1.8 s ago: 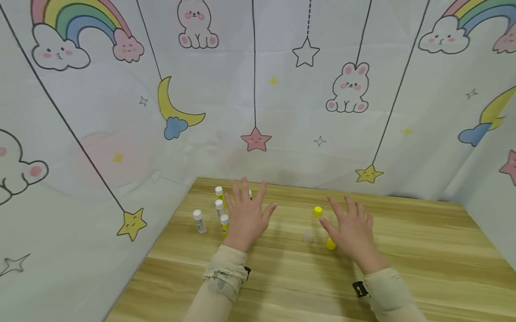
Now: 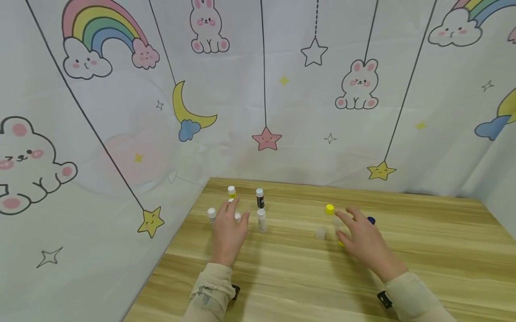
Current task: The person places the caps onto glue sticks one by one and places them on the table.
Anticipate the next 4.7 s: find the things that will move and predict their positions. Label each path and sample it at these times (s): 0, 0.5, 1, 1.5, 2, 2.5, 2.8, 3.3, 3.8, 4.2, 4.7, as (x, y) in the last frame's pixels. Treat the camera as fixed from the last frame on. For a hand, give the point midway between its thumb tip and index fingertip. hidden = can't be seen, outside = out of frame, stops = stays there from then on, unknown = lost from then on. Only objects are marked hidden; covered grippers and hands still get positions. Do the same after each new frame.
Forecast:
yellow glue stick: (238, 218) (238, 218) (238, 218) (240, 220) (240, 222) (240, 222) (241, 220) (245, 215) (247, 211) (253, 207) (258, 206)
yellow cap: (341, 243) (341, 243) (341, 243) (343, 238) (343, 240) (343, 240) (345, 238) (350, 232) (352, 227) (354, 224) (352, 220)
left hand: (241, 204) (238, 210) (236, 211) (237, 219) (239, 222) (239, 222) (239, 221) (240, 215) (242, 211) (247, 207) (252, 206)
right hand: (330, 220) (330, 229) (332, 233) (333, 237) (334, 239) (335, 239) (336, 237) (339, 231) (342, 228) (343, 224) (341, 220)

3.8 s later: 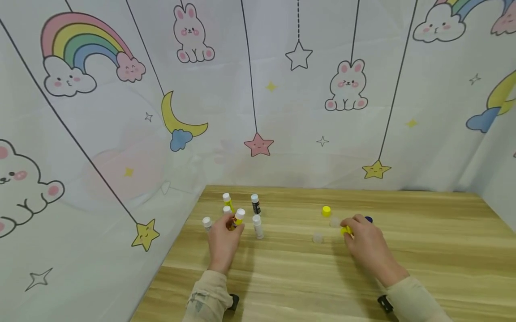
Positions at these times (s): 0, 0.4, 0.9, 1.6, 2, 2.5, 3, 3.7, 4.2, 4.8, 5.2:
yellow glue stick: (239, 219) (242, 215) (247, 214) (257, 213) (260, 213) (266, 215) (271, 216) (275, 218) (280, 220) (286, 224) (289, 226)
yellow cap: (346, 230) (347, 227) (345, 223) (345, 219) (342, 215) (342, 213) (340, 213) (337, 213) (336, 213) stops
left hand: (237, 218) (241, 214) (246, 212) (254, 211) (258, 212) (265, 213) (268, 215) (272, 217) (277, 218) (283, 221) (286, 224)
right hand: (337, 230) (338, 226) (336, 222) (336, 218) (335, 213) (334, 211) (333, 210) (330, 210) (329, 211) stops

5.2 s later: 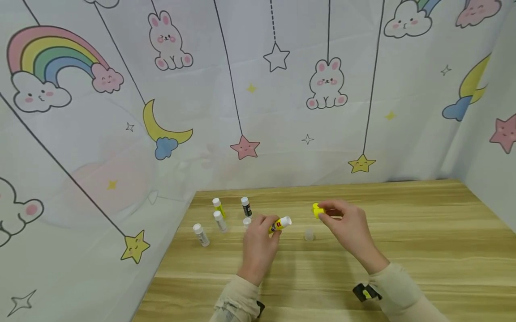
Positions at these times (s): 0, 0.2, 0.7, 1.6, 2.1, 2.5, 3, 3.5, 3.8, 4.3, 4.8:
yellow glue stick: (277, 225) (278, 226) (283, 227) (287, 228) (289, 228) (290, 228) stops
yellow cap: (318, 212) (318, 212) (316, 215) (312, 219) (310, 221) (308, 222) (306, 223) stops
left hand: (275, 224) (276, 224) (280, 226) (284, 227) (286, 228) stops
right hand: (313, 209) (312, 209) (310, 211) (306, 215) (304, 217) (303, 217) (301, 219) stops

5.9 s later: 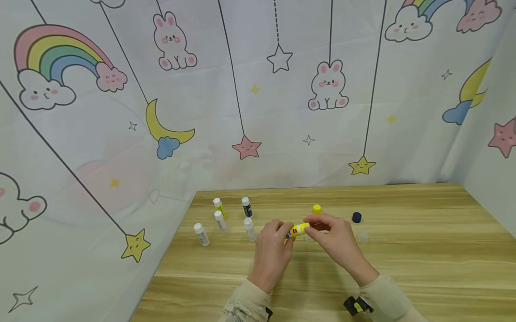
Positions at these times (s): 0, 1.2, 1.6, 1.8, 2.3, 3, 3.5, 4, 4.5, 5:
yellow glue stick: (293, 232) (295, 233) (295, 232) (294, 231) (294, 231) (297, 229) (303, 230) (313, 242) (321, 247) (335, 246)
yellow cap: (305, 227) (304, 229) (303, 229) (303, 228) (301, 227) (305, 224) (314, 223) (325, 233) (333, 237) (346, 236)
left hand: (289, 230) (290, 232) (290, 233) (290, 232) (287, 233) (292, 229) (290, 224) (277, 216) (266, 213) (255, 211)
right hand: (299, 223) (297, 225) (297, 225) (297, 224) (295, 223) (298, 220) (306, 220) (316, 229) (324, 235) (337, 234)

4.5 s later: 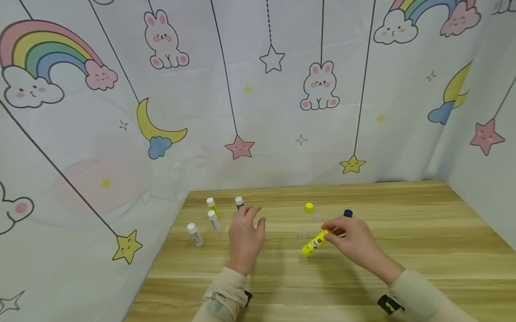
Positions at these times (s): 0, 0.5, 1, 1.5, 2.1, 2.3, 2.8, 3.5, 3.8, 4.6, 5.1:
yellow glue stick: (314, 244) (328, 243) (342, 242) (359, 240) (379, 240) (385, 242) (406, 242) (430, 242) (435, 243) (449, 246) (450, 246)
yellow cap: (326, 234) (338, 233) (352, 231) (369, 228) (388, 228) (394, 229) (415, 229) (439, 229) (444, 229) (455, 231) (457, 233)
left hand: (259, 211) (249, 210) (246, 210) (242, 214) (242, 218) (242, 219) (243, 221) (243, 224) (243, 224) (243, 221) (245, 218)
right hand: (317, 232) (329, 231) (342, 228) (358, 226) (375, 226) (381, 228) (400, 228) (423, 228) (428, 228) (440, 232) (439, 232)

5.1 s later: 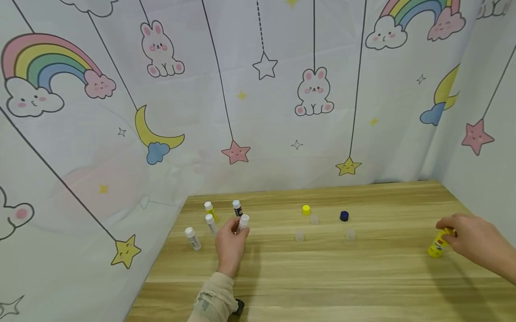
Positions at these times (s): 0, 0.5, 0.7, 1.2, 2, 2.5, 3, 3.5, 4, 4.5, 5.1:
white glue stick: (243, 224) (245, 223) (245, 222) (247, 220) (254, 214) (254, 213) (256, 213) (255, 212) (258, 212) (258, 212) (264, 212)
clear plastic cap: (351, 235) (351, 235) (351, 235) (351, 235) (351, 235) (349, 233) (347, 230) (344, 233) (338, 225) (322, 216) (313, 213)
left hand: (242, 221) (243, 220) (244, 219) (247, 217) (254, 211) (254, 209) (255, 209) (255, 209) (258, 209) (258, 208) (263, 210)
right hand: (432, 232) (427, 230) (422, 226) (398, 220) (353, 219) (337, 224) (335, 228) (336, 232) (328, 223) (315, 213) (305, 209)

